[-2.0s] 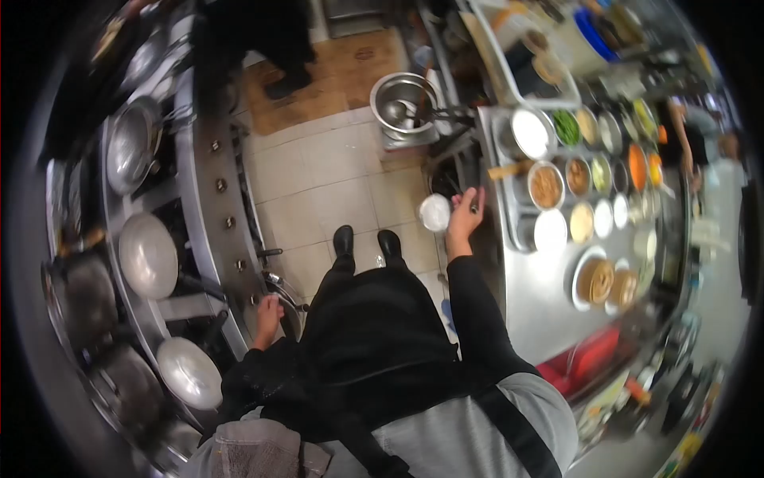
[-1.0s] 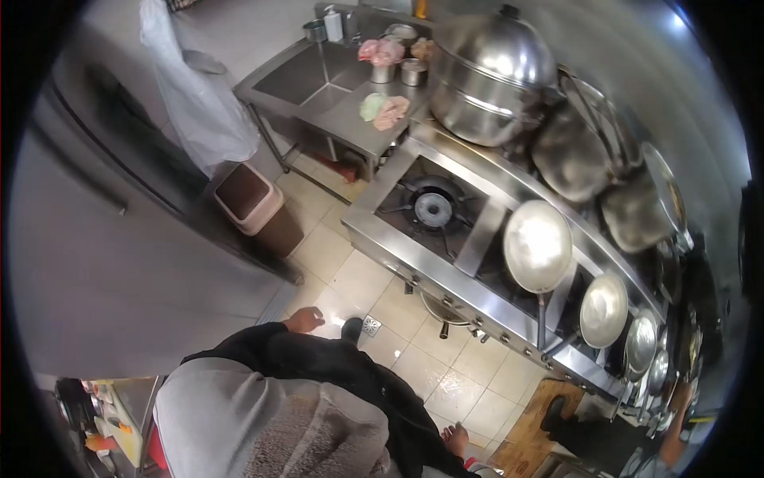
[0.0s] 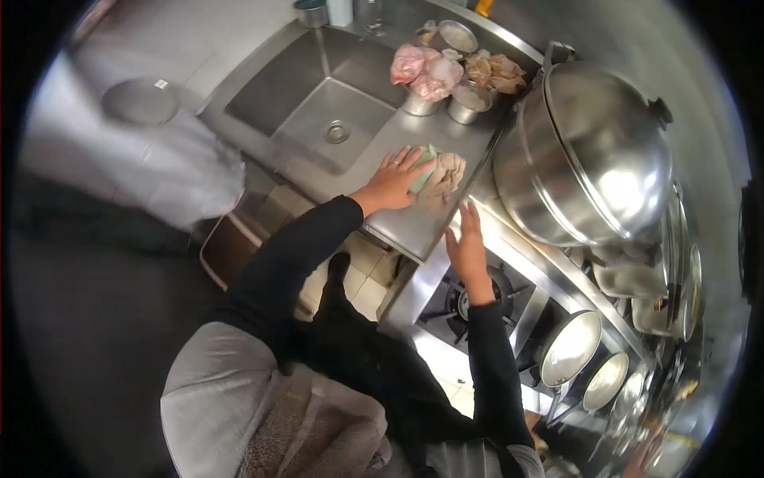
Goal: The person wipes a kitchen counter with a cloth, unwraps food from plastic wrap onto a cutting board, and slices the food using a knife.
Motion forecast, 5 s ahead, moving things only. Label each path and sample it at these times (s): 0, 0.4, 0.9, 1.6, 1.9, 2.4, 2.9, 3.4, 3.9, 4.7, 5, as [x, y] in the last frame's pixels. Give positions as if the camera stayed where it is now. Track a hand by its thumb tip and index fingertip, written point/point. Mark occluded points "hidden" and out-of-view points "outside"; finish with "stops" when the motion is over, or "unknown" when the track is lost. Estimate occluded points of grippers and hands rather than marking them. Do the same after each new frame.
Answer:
light green cloth: [421, 168] [332, 116] [321, 82] [378, 66] [360, 63] [358, 59] [372, 71] [361, 83] [344, 106] [338, 125] [358, 129]
beige rag: [445, 174] [394, 128] [424, 192] [431, 178] stops
left hand: [411, 189]/[425, 161] [340, 115]/[334, 109] [328, 58]/[324, 58] [383, 43]/[385, 46] [351, 41]/[355, 33] [353, 50]/[359, 47] [374, 47]/[379, 52] [365, 59]/[364, 66] [360, 56]/[359, 64] [336, 101]/[341, 104] [361, 107]/[373, 122]
right hand: [448, 232]/[461, 207] [385, 136]/[387, 122] [387, 195]/[415, 173] [356, 67]/[388, 58] [363, 42]/[369, 41] [365, 43]/[367, 49] [375, 55]/[387, 55] [347, 73]/[358, 68] [331, 85]/[327, 98] [355, 122]/[371, 121] [391, 211]/[404, 204]

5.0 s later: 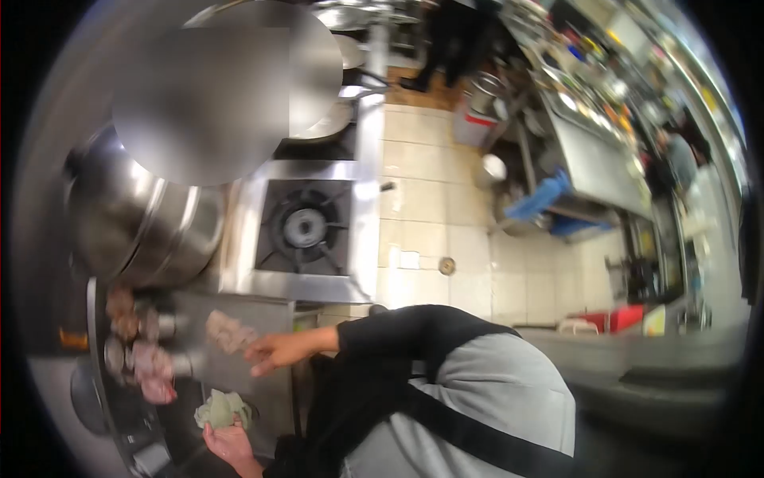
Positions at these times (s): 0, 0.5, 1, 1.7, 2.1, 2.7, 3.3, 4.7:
light green cloth: [223, 411] [312, 255] [426, 203] [591, 164] [592, 166] [580, 173] [585, 147] [619, 177]
left hand: [204, 421]/[209, 406] [278, 293]/[271, 275] [433, 189]/[442, 184] [439, 170]/[435, 169] [466, 131]/[460, 131] [518, 184]/[511, 187] [530, 190]/[524, 192] [534, 189]/[530, 192]
right hand: [254, 371]/[246, 359] [296, 250]/[296, 241] [478, 195]/[472, 173] [596, 158]/[605, 157] [594, 167]/[601, 162] [593, 175]/[592, 170] [590, 153]/[589, 142] [622, 177]/[619, 171]

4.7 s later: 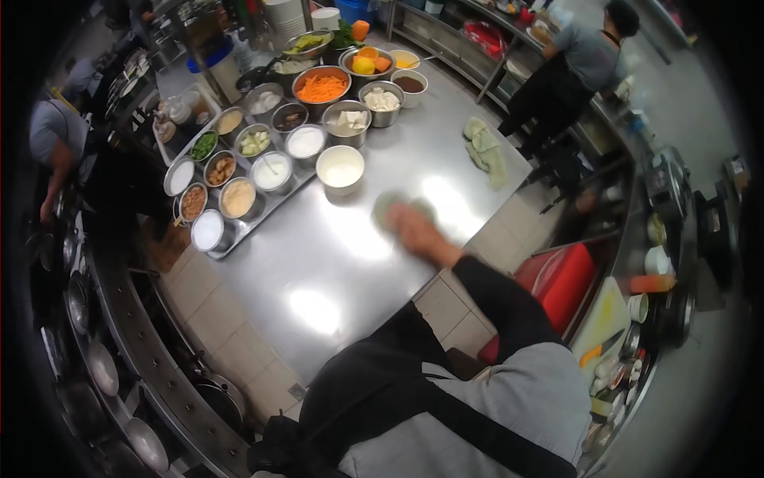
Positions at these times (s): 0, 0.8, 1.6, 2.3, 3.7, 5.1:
light green cloth: [400, 215] [398, 250] stops
light green cloth: [485, 151] [487, 144] [530, 225] [520, 274] [544, 235] [489, 270]
left hand: [277, 398]/[278, 400] [336, 372]/[336, 377] [382, 274]/[388, 276] [533, 232]/[531, 225] [515, 173]/[500, 140] [489, 252]/[482, 242]
right hand: [399, 227]/[389, 216] [479, 143]/[480, 121] [543, 214]/[541, 204] [578, 259]/[577, 259] [592, 266]/[590, 259] [521, 263]/[523, 256]

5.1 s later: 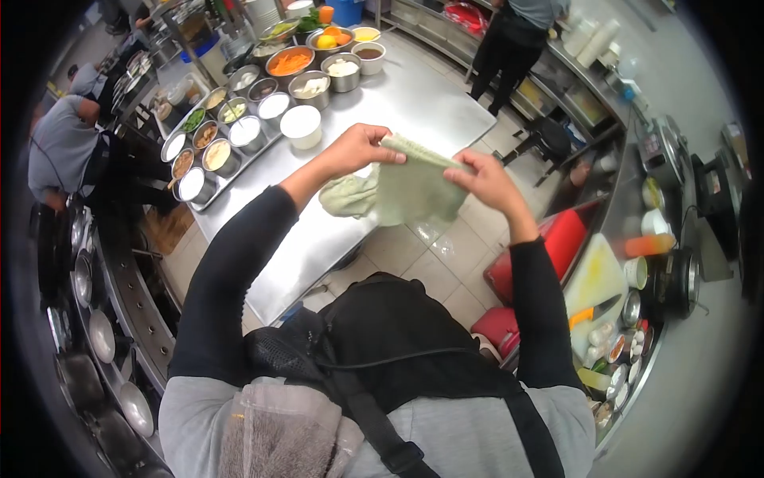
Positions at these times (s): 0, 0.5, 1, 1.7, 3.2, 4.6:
light green cloth: [350, 196] [367, 184] [265, 251] [282, 225] [513, 254] [556, 344]
light green cloth: [418, 185] [416, 129] [404, 101] [403, 101] [403, 101] hidden
left hand: [405, 159]/[402, 153] [369, 179]/[371, 166] [288, 250]/[266, 240] [270, 212]/[277, 217] [463, 182]/[462, 179] [579, 344]/[577, 350]
right hand: [448, 174]/[453, 170] [430, 116]/[432, 109] [392, 116]/[399, 99] [353, 136]/[351, 117] [573, 271]/[575, 275] [543, 357]/[549, 362]

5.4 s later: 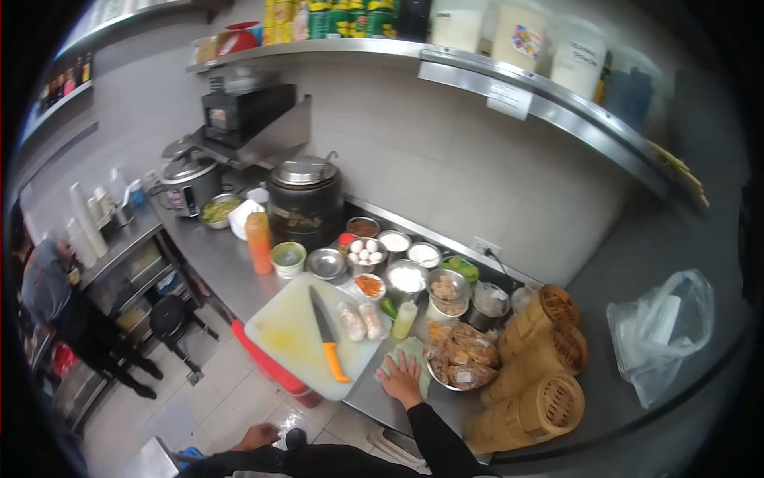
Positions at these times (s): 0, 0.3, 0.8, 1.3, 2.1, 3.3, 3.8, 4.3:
white paper ticket: [509, 100] [509, 100] [491, 147] hidden hidden hidden hidden hidden
white food roll: [351, 320] [351, 320] [351, 320] [351, 320] [351, 320] [349, 318] [335, 308] [312, 324]
clear plastic wrap: [351, 320] [351, 320] [351, 320] [351, 320] [351, 320] [349, 318] [336, 305] [312, 320]
left hand: [279, 436]/[277, 430] [263, 413]/[261, 409] [279, 370]/[279, 367] [266, 382]/[266, 379] [235, 422]/[234, 419] [256, 304]/[257, 303] [326, 318]/[337, 288] [301, 294]/[305, 306]
right hand: [377, 374]/[388, 357] [414, 277]/[418, 269] [521, 157]/[527, 141] [668, 324]/[670, 328] [658, 371]/[674, 351] [355, 325]/[357, 317] [344, 282]/[343, 285] [324, 306]/[320, 307]

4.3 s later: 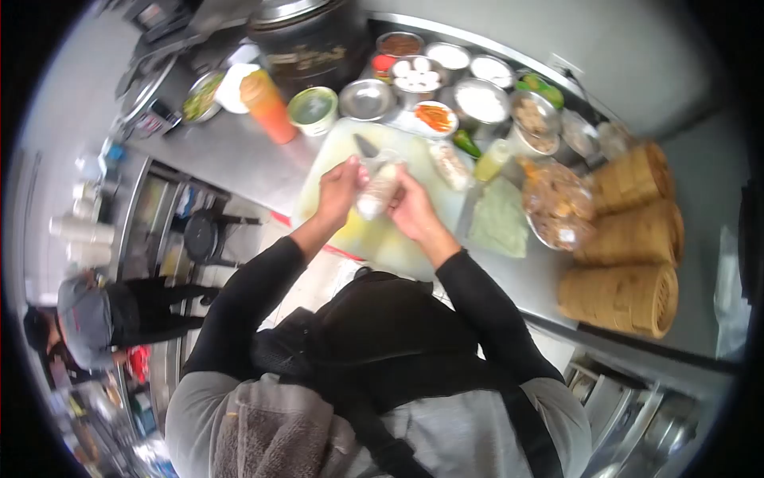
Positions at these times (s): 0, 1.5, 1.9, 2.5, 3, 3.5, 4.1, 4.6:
white food roll: [378, 191] [372, 172] [371, 184] [371, 183] [360, 183] [367, 176] [347, 175] [321, 183]
clear plastic wrap: [377, 186] [366, 178] [353, 192] [331, 178] [326, 176] [317, 179] [320, 189] [317, 182]
left hand: [355, 160]/[366, 174] [360, 206]/[357, 181] [353, 193]/[360, 186] [311, 149]/[320, 148] [303, 131]/[312, 135] [298, 138]/[304, 144] [324, 156]/[331, 159] [312, 119]/[305, 137]
right hand: [397, 169]/[387, 169] [368, 155]/[365, 155] [379, 167]/[368, 168] [375, 172]/[356, 170] [366, 177]/[349, 172] [377, 177]/[354, 167] [354, 173]/[333, 164] [363, 156]/[339, 153]

